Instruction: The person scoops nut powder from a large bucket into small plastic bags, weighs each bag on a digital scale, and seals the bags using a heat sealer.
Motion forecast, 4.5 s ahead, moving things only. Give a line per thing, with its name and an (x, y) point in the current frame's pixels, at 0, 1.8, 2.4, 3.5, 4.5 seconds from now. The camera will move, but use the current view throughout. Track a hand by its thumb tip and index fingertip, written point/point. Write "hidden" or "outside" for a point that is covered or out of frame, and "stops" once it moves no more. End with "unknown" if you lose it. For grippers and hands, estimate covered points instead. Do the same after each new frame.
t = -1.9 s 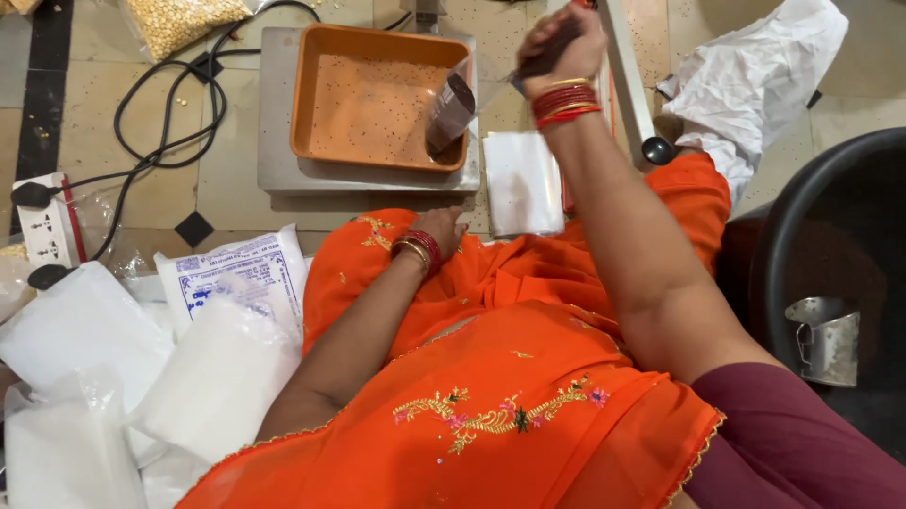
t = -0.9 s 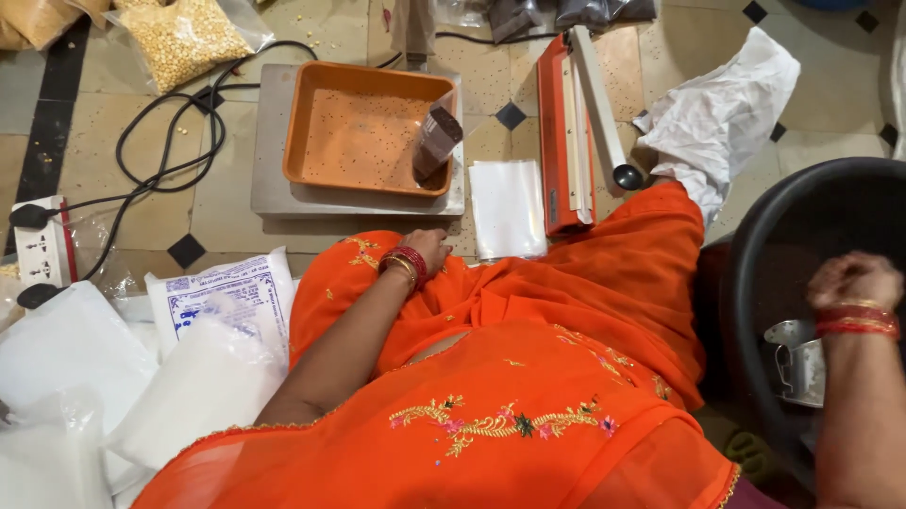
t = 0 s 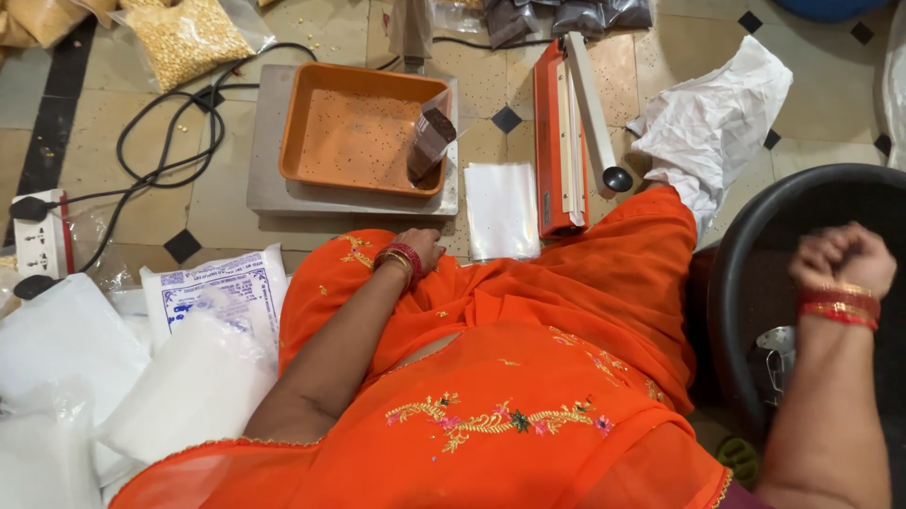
small clear bag of dark powder: (430, 140) (425, 126) (460, 116) (550, 200) (558, 170)
left hand: (444, 249)/(436, 245) (434, 173)/(429, 163) (433, 106)/(431, 107) (519, 179)/(516, 187) (538, 174)/(536, 179)
right hand: (850, 224)/(855, 248) (828, 319)/(827, 327) (846, 289)/(829, 289) (561, 215)/(563, 219) (604, 205)/(588, 211)

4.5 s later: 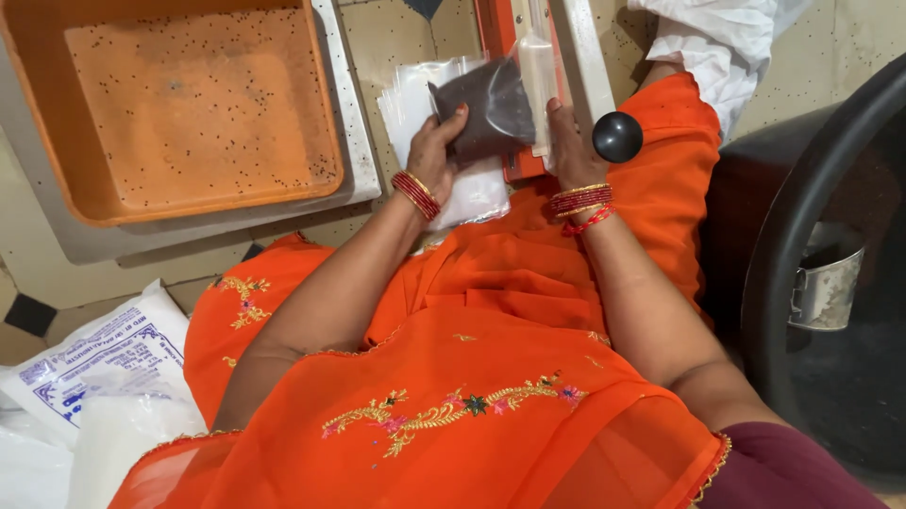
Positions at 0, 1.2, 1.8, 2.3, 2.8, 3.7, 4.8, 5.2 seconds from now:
small clear bag of dark powder: (488, 107) (494, 77) (489, 79) (480, 79) (468, 145) hidden hidden hidden
small clear plastic bag for dark powder: hidden hidden hidden hidden hidden hidden (466, 219) (395, 327)
orange heat sealer with lever: (538, 35) (515, 47) (516, 38) (513, 26) (514, 16) stops
left hand: (463, 108)/(466, 106) (446, 89)/(455, 69) (450, 87)/(465, 86) (479, 96)/(465, 85) (458, 170)/(443, 138) (423, 253)/(428, 235) (409, 227)/(407, 214) (419, 284)/(396, 288)
right hand: (569, 117)/(548, 126) (543, 144)/(537, 119) (545, 143)/(537, 115) (542, 130)/(553, 93) (559, 233)/(590, 187) (464, 80)/(443, 66) (523, 214)/(513, 198) (714, 254)/(718, 232)

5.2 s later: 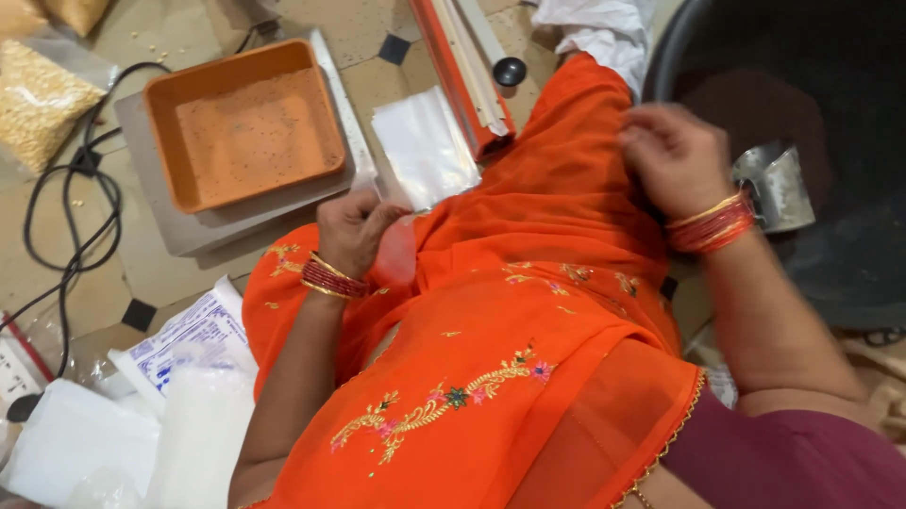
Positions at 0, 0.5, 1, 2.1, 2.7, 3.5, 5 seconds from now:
small clear plastic bag for dark powder: (389, 243) (464, 233) (468, 199) (445, 189) (443, 172) (416, 200) (290, 78)
steel mug with handle: (773, 188) (783, 169) (784, 169) (718, 136) (784, 112) (466, 180) (763, 158)
left hand: (399, 199)/(387, 216) (469, 219)/(449, 226) (460, 210)/(469, 179) (439, 218)/(449, 179) (434, 200)/(463, 154) (460, 194)/(459, 138) (277, 84)/(264, 32)
right hand: (626, 138)/(626, 122) (723, 187)/(744, 191) (702, 163)/(726, 175) (747, 90)/(742, 98) outside (467, 178)/(501, 153) (772, 171)/(800, 167)

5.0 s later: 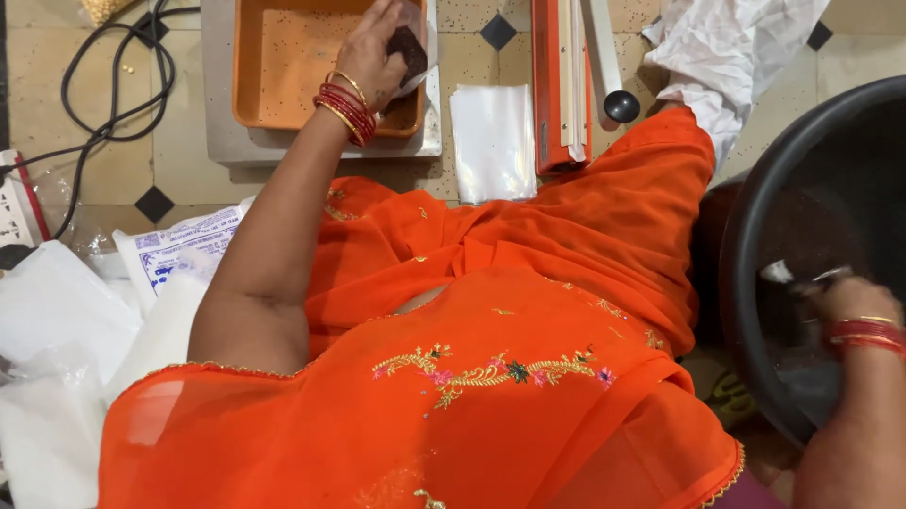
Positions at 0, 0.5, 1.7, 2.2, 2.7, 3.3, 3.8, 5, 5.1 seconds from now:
steel mug with handle: (803, 283) (795, 309) stops
large black plastic tub: (825, 254) (825, 254) (852, 305) (832, 277) (769, 202) stops
crumpled white cloth: (732, 59) (732, 59) (732, 59) (732, 59) (732, 59) (732, 59) (430, 126) (178, 199) (175, 190)
left hand: (390, 55)/(400, 2) (441, 214)/(450, 192) (444, 204)/(449, 197) (478, 234)/(466, 229) (497, 233)/(489, 200) (576, 233)/(568, 223) (497, 161)/(491, 127) (150, 146)/(153, 135) (137, 146)/(149, 143)
right hand: (808, 298)/(834, 304) (730, 239)/(732, 239) (702, 294)/(756, 261) (718, 262)/(758, 243) (790, 184)/(798, 175) (685, 124)/(699, 122) (509, 137)/(540, 134) unknown

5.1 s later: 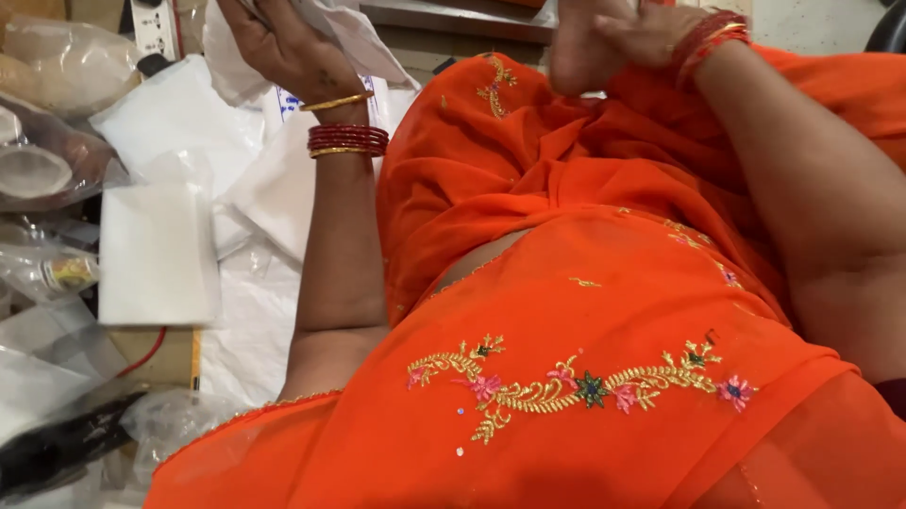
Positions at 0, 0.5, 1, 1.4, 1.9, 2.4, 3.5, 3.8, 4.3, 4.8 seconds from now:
small clear plastic bag for dark powder: outside outside outside outside outside outside (633, 8) (637, 4) (612, 25) (641, 20)
crumpled white cloth: (304, 42) outside (290, 49) (295, 79) stops
left hand: outside (179, 22)/(174, 13) (328, 97)/(294, 78) outside outside outside outside outside outside outside/(621, 27)
right hand: (606, 22)/(644, 17) (496, 153)/(524, 138) (527, 120)/(551, 123) (655, 68)/(671, 62) (668, 43)/(736, 8) (665, 56)/(726, 9) outside outside (657, 5)/(672, 6) outside/(691, 8)

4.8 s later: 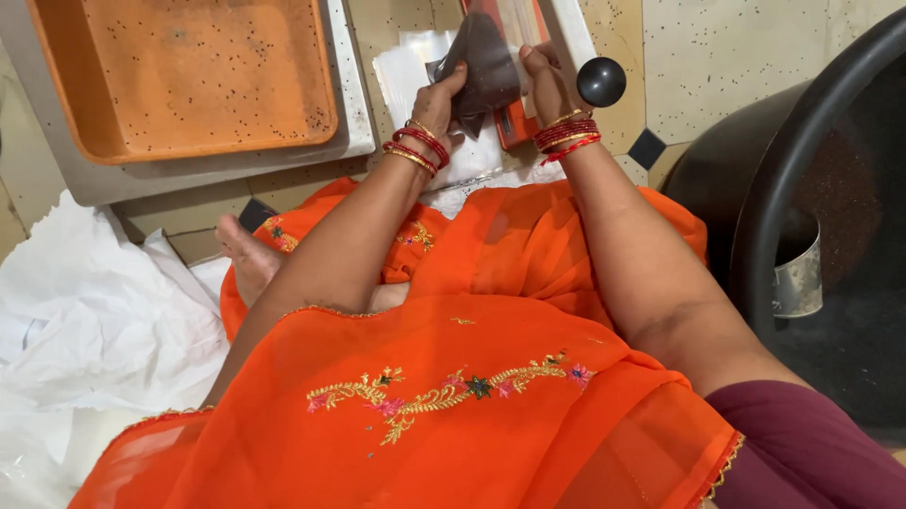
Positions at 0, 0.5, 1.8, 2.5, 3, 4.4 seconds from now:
small clear plastic bag for dark powder: (483, 68) (475, 49) (503, 38) (483, 47) (473, 51) hidden
orange heat sealer with lever: (529, 40) (529, 40) (534, 39) (526, 30) (519, 19) (519, 19)
left hand: (460, 68)/(463, 92) (458, 42)/(448, 40) (458, 12)/(474, 13) (478, 37)/(468, 35) (474, 44)/(467, 36) outside
right hand: (526, 47)/(524, 59) (563, 40)/(566, 45) (576, 26)/(592, 16) (594, 16)/(599, 9) (430, 118)/(443, 65) (453, 92)/(440, 80)

